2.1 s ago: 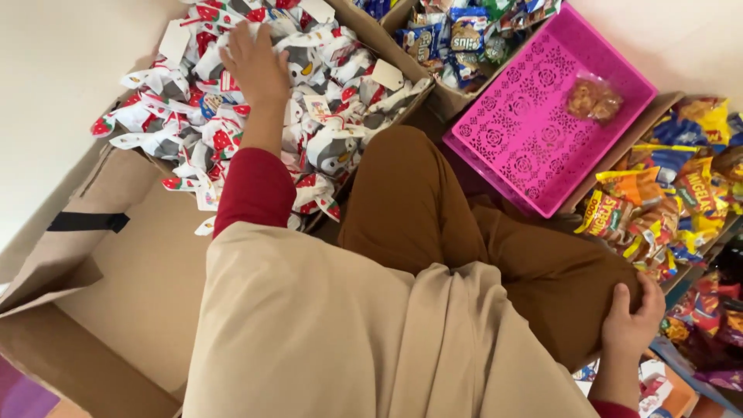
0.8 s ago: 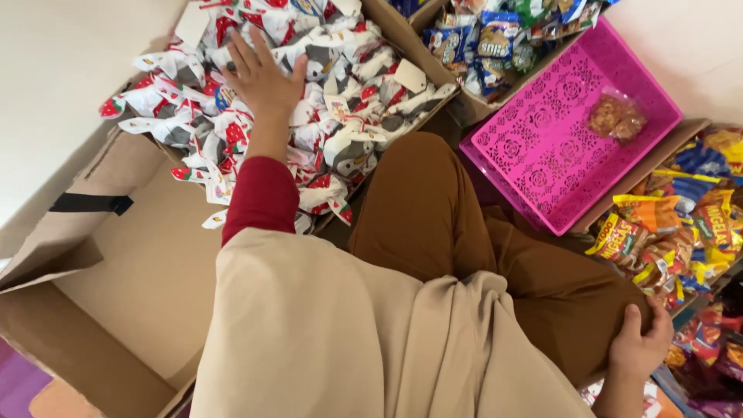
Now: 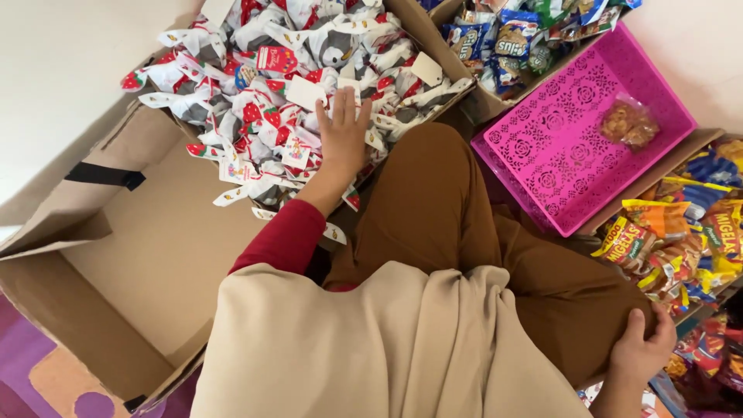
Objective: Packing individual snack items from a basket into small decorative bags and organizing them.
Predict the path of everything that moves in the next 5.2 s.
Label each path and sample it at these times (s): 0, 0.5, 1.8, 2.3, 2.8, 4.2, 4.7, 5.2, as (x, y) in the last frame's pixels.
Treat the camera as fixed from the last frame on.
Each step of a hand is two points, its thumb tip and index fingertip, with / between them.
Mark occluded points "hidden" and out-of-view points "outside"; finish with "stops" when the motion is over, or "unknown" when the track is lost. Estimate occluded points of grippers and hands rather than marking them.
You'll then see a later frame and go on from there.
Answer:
white penguin gift bag: hidden hidden hidden outside outside outside outside (605, 315)
left hand: (356, 137)/(364, 99) (317, 126)/(271, 98) (493, 160)/(463, 149) (488, 157)/(457, 137) (525, 174)/(495, 176) (516, 159)/(485, 152) (588, 269)/(588, 268) (622, 306)/(641, 297)
right hand: (639, 315)/(654, 306) (640, 315)/(655, 308) (660, 307)/(651, 300) (590, 404)/(579, 398) outside outside outside (651, 353)/(728, 358)

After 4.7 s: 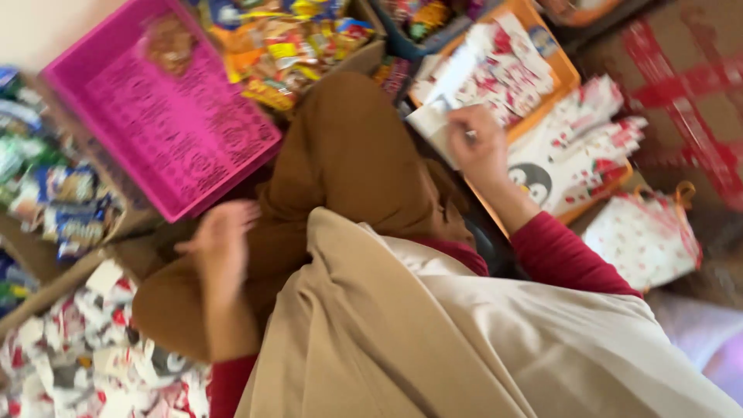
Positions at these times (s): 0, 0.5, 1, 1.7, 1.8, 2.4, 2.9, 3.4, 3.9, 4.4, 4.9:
white penguin gift bag: (443, 107) (264, 221) (238, 219) (236, 212) (232, 212) (231, 254) (217, 248) (206, 230) (220, 256) (234, 240) (252, 257)
left hand: (241, 210)/(244, 204) (227, 241)/(219, 216) (217, 227)/(211, 225) (220, 242)/(195, 232) (237, 244)/(185, 237) (221, 235)/(218, 240) (181, 268)/(167, 267) (158, 267)/(180, 268) (151, 260)/(155, 251) (224, 254)/(160, 265) (195, 262)/(173, 254)
right hand: (455, 127)/(447, 117) (264, 221)/(260, 146) (226, 252)/(207, 257) (248, 217)/(207, 169) (236, 225)/(189, 174) (214, 248)/(193, 232) (202, 228)/(182, 234) (211, 211)/(191, 186) (194, 243)/(146, 230) (224, 220)/(224, 221) (217, 234)/(207, 233)

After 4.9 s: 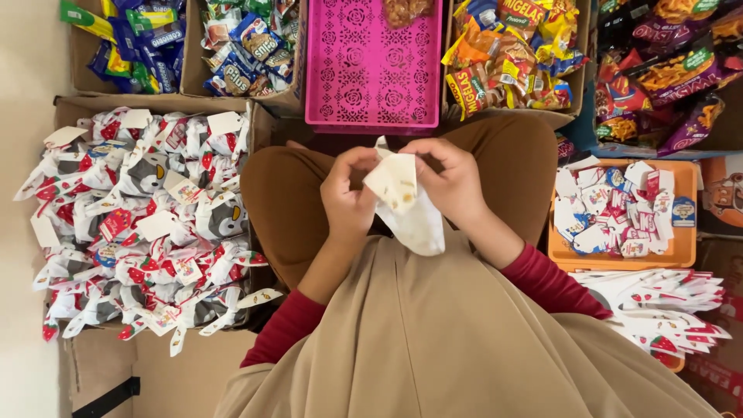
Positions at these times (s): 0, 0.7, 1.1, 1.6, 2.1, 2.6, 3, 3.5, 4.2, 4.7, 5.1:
white penguin gift bag: (403, 197) (385, 163) (396, 182) (395, 148) (399, 149) (389, 154) (387, 161) (390, 149) (383, 134) (348, 117) (346, 100)
left hand: (381, 167)/(375, 148) (376, 158)/(373, 166) (376, 154)/(375, 149) (362, 156)/(348, 138) (357, 161)/(365, 159) (395, 176)/(390, 140) (375, 171)/(370, 144) (375, 170)/(343, 110) (358, 151)/(346, 132) (318, 111)/(318, 101) (315, 98)/(315, 88)
right hand: (408, 160)/(404, 154) (412, 160)/(400, 154) (395, 166)/(397, 156) (388, 171)/(390, 117) (399, 173)/(397, 125) (404, 184)/(397, 153) (406, 179)/(387, 171) (389, 149)/(404, 119) (410, 128)/(397, 104) (396, 51)/(393, 41) (383, 32)/outside

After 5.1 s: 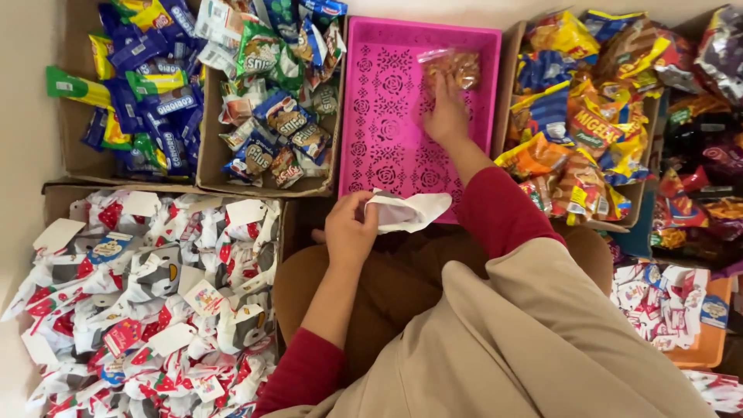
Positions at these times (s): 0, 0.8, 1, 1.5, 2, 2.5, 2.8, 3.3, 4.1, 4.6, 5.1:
white penguin gift bag: (405, 211) (389, 191) (388, 191) (388, 234) (347, 317) (340, 333) (335, 323) (336, 318) (314, 309) (344, 341) (359, 332)
clear packet of brown snacks: (441, 72) (391, 134) (421, 96) (404, 208) (355, 270) (344, 288) (346, 292) (350, 297) (341, 298) (354, 301) hidden
white, green and orange snack packet: hidden hidden hidden hidden hidden hidden hidden hidden (224, 152) (344, 306) (361, 356)
left hand: (371, 207)/(371, 197) (363, 200)/(355, 200) (362, 196)/(353, 196) (365, 221)/(362, 220) (336, 312)/(331, 311) (325, 330)/(324, 329) (333, 326)/(329, 327) (305, 326)/(302, 323) (282, 314)/(279, 310) (303, 341)/(305, 343) (334, 339)/(327, 333)
right hand: (427, 118)/(440, 69) (403, 138)/(391, 116) (425, 103)/(433, 86) (404, 247)/(414, 215) (381, 297)/(360, 282) (359, 319)/(357, 315) (353, 323)/(345, 308) (298, 178)/(290, 180) (239, 144)/(232, 139) (359, 307)/(346, 281) (372, 353)/(362, 340)

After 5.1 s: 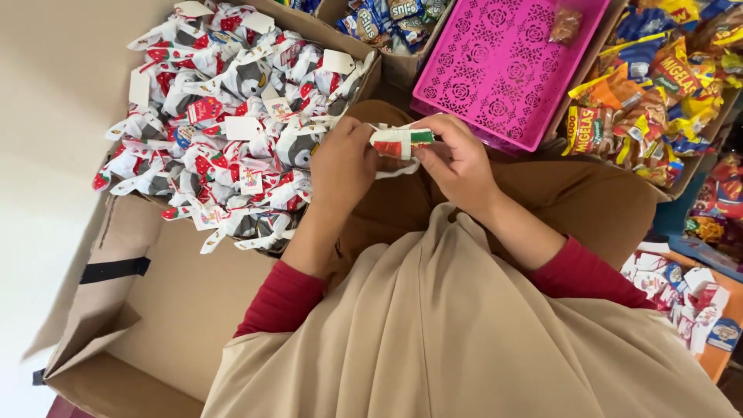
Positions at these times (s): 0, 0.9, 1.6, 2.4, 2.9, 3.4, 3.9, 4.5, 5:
white penguin gift bag: (395, 157) (388, 151) (383, 133) (388, 158) (386, 151) (403, 106) (401, 79) (395, 67) (395, 74)
clear packet of brown snacks: hidden hidden hidden hidden hidden (407, 107) (404, 73) (399, 66) (402, 67)
white, green and orange snack packet: (402, 142) (400, 145) (396, 148) (392, 150) (380, 142) (384, 109) (387, 76) (385, 61) (383, 68)
left hand: (371, 153)/(370, 142) (370, 142)/(371, 139) (387, 139)/(387, 141) (372, 162)/(378, 160) (375, 171)/(369, 156) (408, 150)/(384, 116) outside outside outside
right hand: (412, 145)/(411, 124) (413, 146)/(410, 136) (392, 137)/(378, 123) (400, 157)/(372, 129) (383, 159)/(379, 121) (438, 87)/(388, 88) (427, 59)/(389, 67) (412, 50)/(376, 50) (425, 52)/(382, 58)

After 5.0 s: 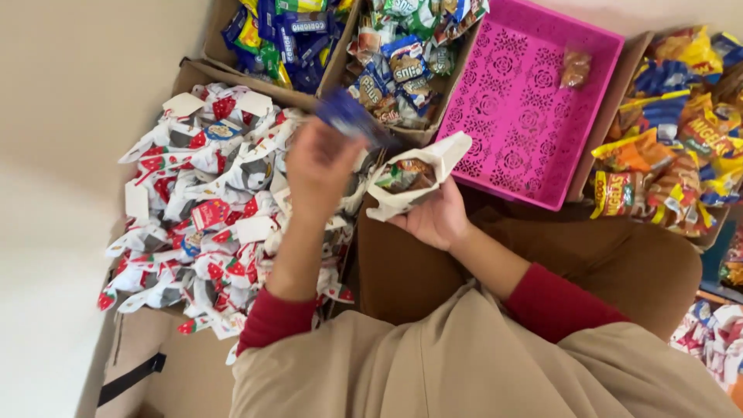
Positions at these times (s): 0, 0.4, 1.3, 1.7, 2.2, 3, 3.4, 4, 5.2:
white penguin gift bag: (412, 181) (415, 208) (440, 260) (439, 254) (456, 267) (701, 366) outside outside outside
dark blue snack packet: (352, 118) (415, 204) (421, 239) (424, 255) (457, 271) (702, 372) (742, 391) outside outside
left hand: (368, 140)/(346, 129) (406, 226)/(403, 210) (410, 237)/(408, 243) (435, 262)/(410, 223) (458, 279)/(440, 213) outside outside outside outside
right hand: (441, 159)/(396, 165) (436, 195)/(407, 200) (446, 279)/(439, 265) (469, 263)/(466, 199) (440, 286)/(448, 245) (680, 375)/(736, 370) (684, 375)/outside (670, 396)/(682, 393) (669, 384)/(668, 389)

